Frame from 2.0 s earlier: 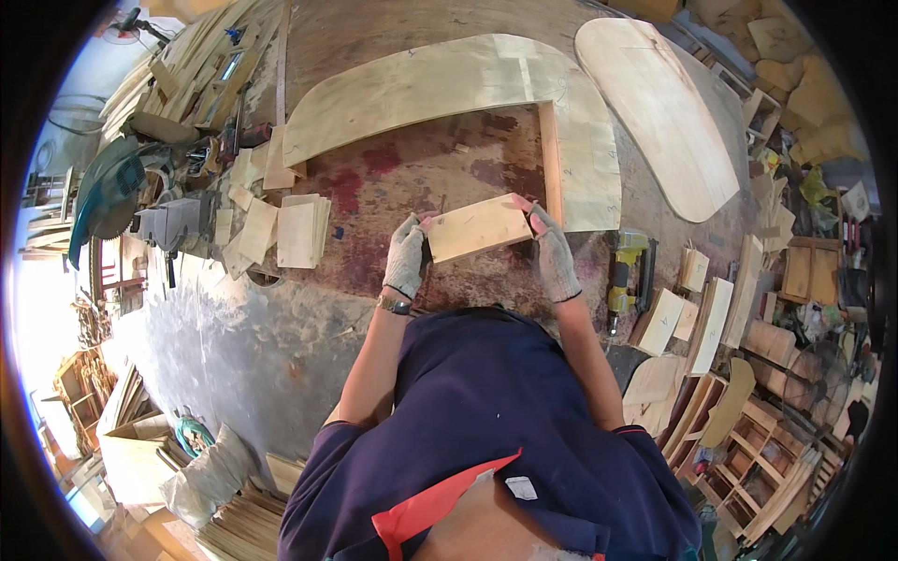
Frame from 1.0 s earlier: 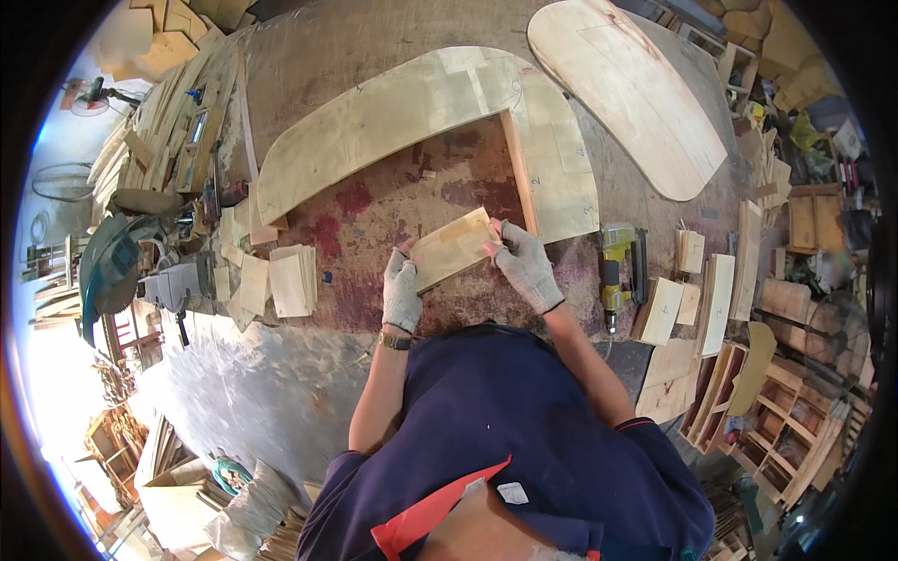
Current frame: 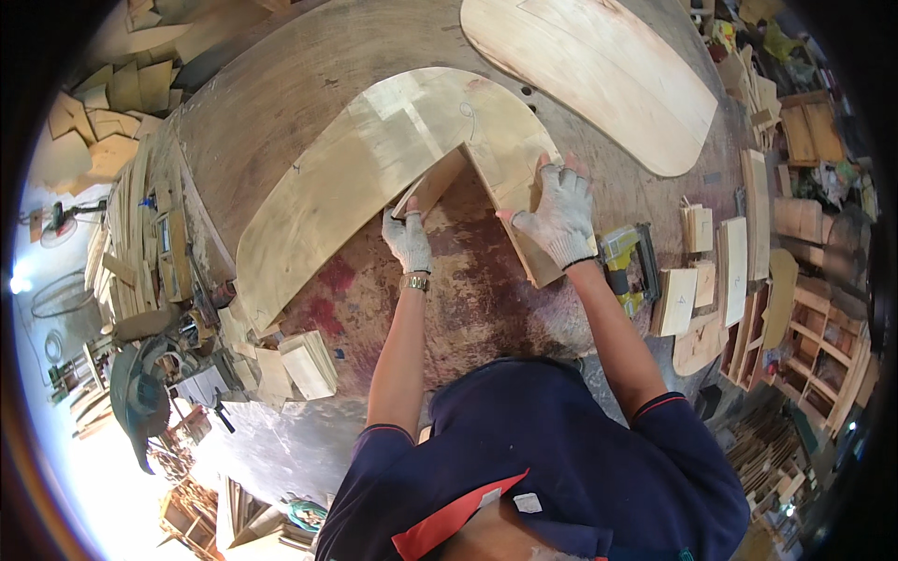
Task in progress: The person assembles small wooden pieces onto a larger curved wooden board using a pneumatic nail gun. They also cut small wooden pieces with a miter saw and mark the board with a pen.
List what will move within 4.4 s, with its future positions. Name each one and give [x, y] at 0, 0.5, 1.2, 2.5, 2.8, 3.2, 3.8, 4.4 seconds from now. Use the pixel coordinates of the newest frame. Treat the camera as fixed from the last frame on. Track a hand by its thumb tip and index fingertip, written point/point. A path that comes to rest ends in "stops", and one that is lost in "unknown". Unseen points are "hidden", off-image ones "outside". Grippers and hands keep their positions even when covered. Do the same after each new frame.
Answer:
left hand: [411, 196]/[408, 201] [409, 189]/[398, 191] [409, 187]/[379, 189] [428, 177]/[412, 176] [421, 205]/[386, 208] [453, 304]/[424, 284] stops
right hand: [504, 212]/[547, 154] [506, 222]/[535, 156] [508, 225]/[535, 159] [518, 215]/[545, 151] [510, 221]/[540, 172] [487, 312]/[497, 317] [492, 296]/[497, 299] [493, 305]/[496, 305]

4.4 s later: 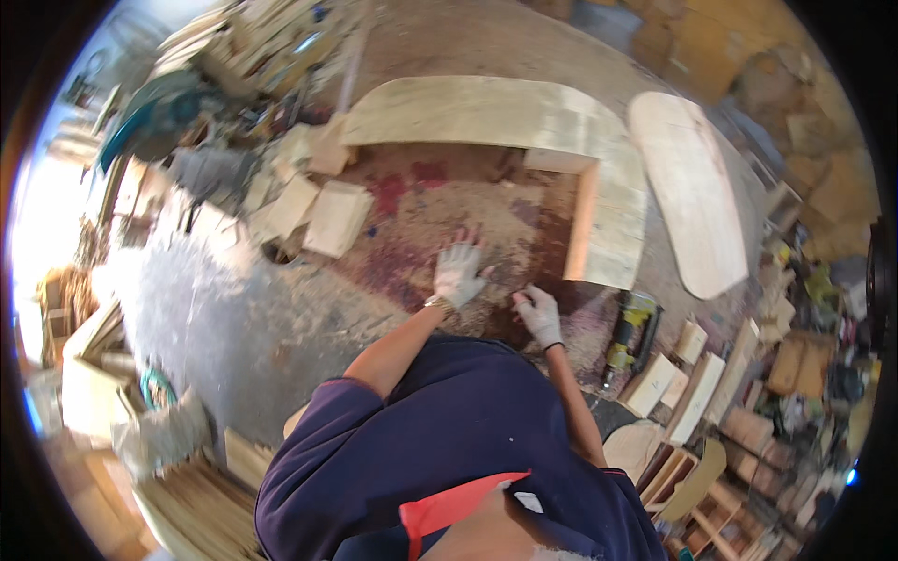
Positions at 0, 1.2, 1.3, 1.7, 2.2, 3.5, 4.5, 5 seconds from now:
yellow pneumatic nail gun: [631, 332] [631, 332] [631, 332] [631, 332] [631, 332] [637, 172] [609, 168] [606, 161]
left hand: [490, 268]/[480, 237] [540, 163]/[522, 156] [540, 163]/[525, 157] [542, 163]/[531, 160] [542, 169]/[526, 164] [527, 160]/[533, 141] stops
right hand: [517, 294]/[517, 298] [578, 270]/[620, 243] [577, 270]/[619, 244] [579, 270]/[620, 244] [583, 271]/[623, 249] [639, 169]/[638, 161] [608, 164]/[609, 158] [602, 157]/[609, 151]

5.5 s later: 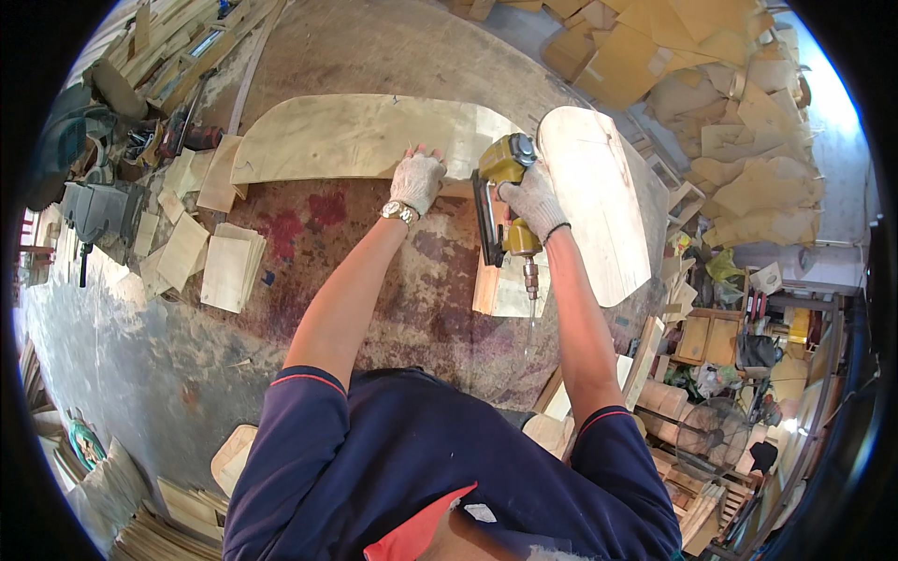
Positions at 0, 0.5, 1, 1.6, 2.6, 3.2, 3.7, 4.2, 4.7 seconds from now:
curved L-shaped plywood board: [414, 132] [414, 132] [414, 132] [475, 149] stops
yellow pneumatic nail gun: [508, 195] [487, 190] [502, 325] [516, 353] [478, 345] [485, 347] [476, 353] stops
long rectangular wooden block: [456, 189] [456, 189] [456, 189] [512, 198] stops
rectangular plywood piece: [226, 271] [226, 271] [226, 271] [226, 271] [226, 271] [223, 263] [264, 290] [320, 313] [320, 328]
left hand: [433, 176]/[440, 165] [429, 186]/[442, 164] [309, 167]/[310, 181] [363, 185]/[374, 191] [257, 291]/[215, 263] [256, 296]/[218, 261] [295, 318]/[287, 275] [276, 294]/[308, 302] [288, 302]/[294, 276]
right hand: [501, 186]/[507, 171] [482, 184]/[489, 168] [488, 324]/[502, 302] [499, 362]/[523, 339] [469, 344]/[499, 319] [468, 352]/[501, 329] [356, 338]/[364, 294] [376, 277]/[371, 276] [380, 282]/[373, 296]

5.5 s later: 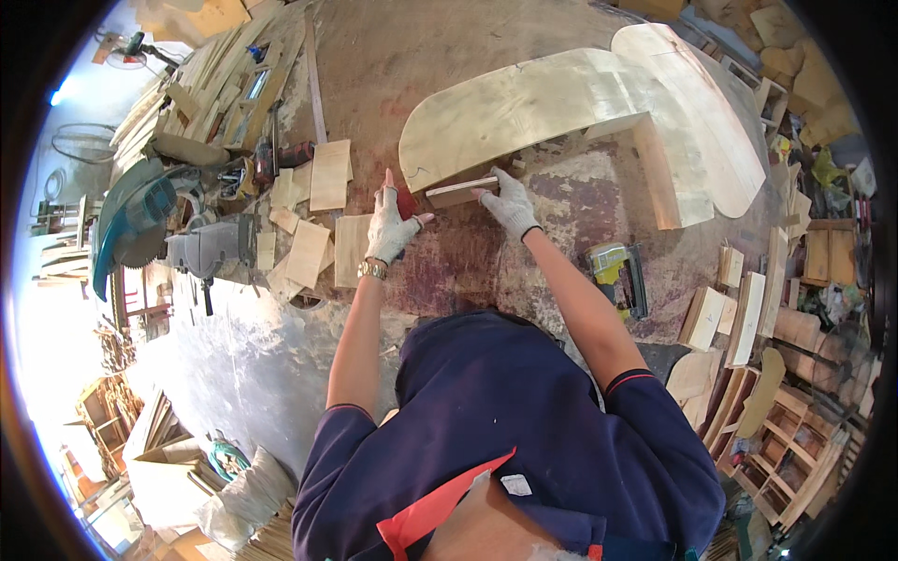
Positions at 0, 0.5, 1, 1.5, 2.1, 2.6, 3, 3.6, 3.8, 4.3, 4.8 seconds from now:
left hand: [428, 216]/[381, 171] [421, 195]/[392, 148] [418, 200]/[397, 152] [449, 204]/[396, 183] [478, 177]/[412, 195] [421, 198]/[420, 175] [413, 199]/[420, 180] [412, 202]/[419, 181] [410, 204]/[419, 181] [413, 197]/[417, 178] [416, 196]/[416, 186]
right hand: [474, 190]/[494, 170] [454, 181]/[476, 173] [459, 182]/[476, 174] [464, 177]/[483, 172] [475, 176]/[492, 170] [472, 177]/[491, 177] [471, 182]/[486, 177] [474, 179]/[480, 168] [474, 179]/[480, 166] [486, 186]/[498, 172] [604, 303]/[631, 274]

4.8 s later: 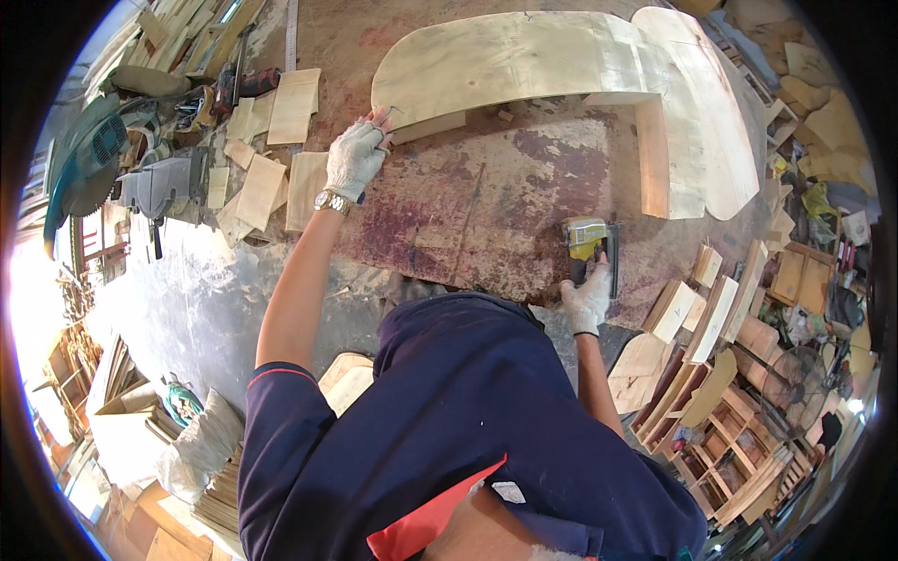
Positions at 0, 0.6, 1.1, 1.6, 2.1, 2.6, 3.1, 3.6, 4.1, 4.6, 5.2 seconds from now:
yellow pneumatic nail gun: [591, 255] [517, 167] [461, 123] [451, 122] [420, 126] [391, 142] [418, 159] [567, 229] [575, 245] [604, 232] [605, 233]
small plywood offcut: [217, 188] [217, 188] [217, 188] [217, 188] [217, 188] [217, 188] [217, 188] [217, 188] [214, 174] [375, 198] [236, 137]
pale plywood rectangle: [261, 192] [261, 192] [261, 192] [261, 192] [261, 192] [261, 192] [261, 192] [261, 192] [261, 192] [261, 192] [255, 173]
left hand: [385, 135]/[387, 125] [396, 133]/[397, 128] [399, 139]/[403, 127] [402, 138]/[405, 128] [405, 133]/[407, 128] [410, 141]/[396, 102] [420, 143]/[405, 105] [282, 160]/[271, 158] [222, 176]/[200, 174] [381, 206]/[364, 197] [294, 156]/[249, 145]
right hand: [573, 276]/[606, 252] [542, 173]/[538, 147] [496, 122]/[501, 87] [487, 124]/[492, 93] [460, 127]/[469, 100] [429, 143]/[438, 113] [458, 158]/[466, 129] [569, 244]/[605, 213] [559, 254]/[607, 228] [588, 247]/[621, 223] [587, 245]/[616, 219]

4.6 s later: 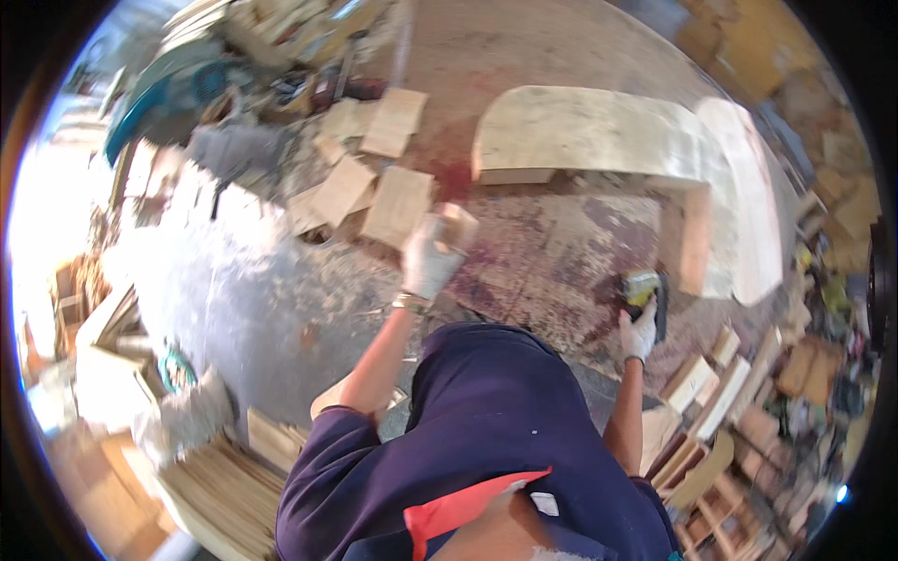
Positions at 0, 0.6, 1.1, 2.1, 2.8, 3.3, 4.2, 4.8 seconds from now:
rectangular plywood piece: [397, 206] [397, 206] [397, 206] [397, 206] [542, 262] [614, 217] [603, 178] [606, 179]
small plywood offcut: [456, 227] [334, 131] [339, 119] stops
pale plywood rectangle: [342, 191] [342, 171] [342, 154] [350, 163] [344, 178] stops
left hand: [456, 236]/[442, 224] [387, 167]/[344, 144] [376, 183]/[326, 154] [373, 192]/[336, 168] [507, 286]/[521, 237] [593, 214]/[585, 204] [575, 177]/[559, 187] [578, 175]/[556, 193]
right hand: [624, 314]/[656, 297] [623, 312]/[653, 291] [623, 313]/[652, 293] [621, 313]/[651, 294] [603, 295]/[623, 276] [628, 222]/[631, 214] [614, 184]/[615, 178] [648, 272]/[653, 264]

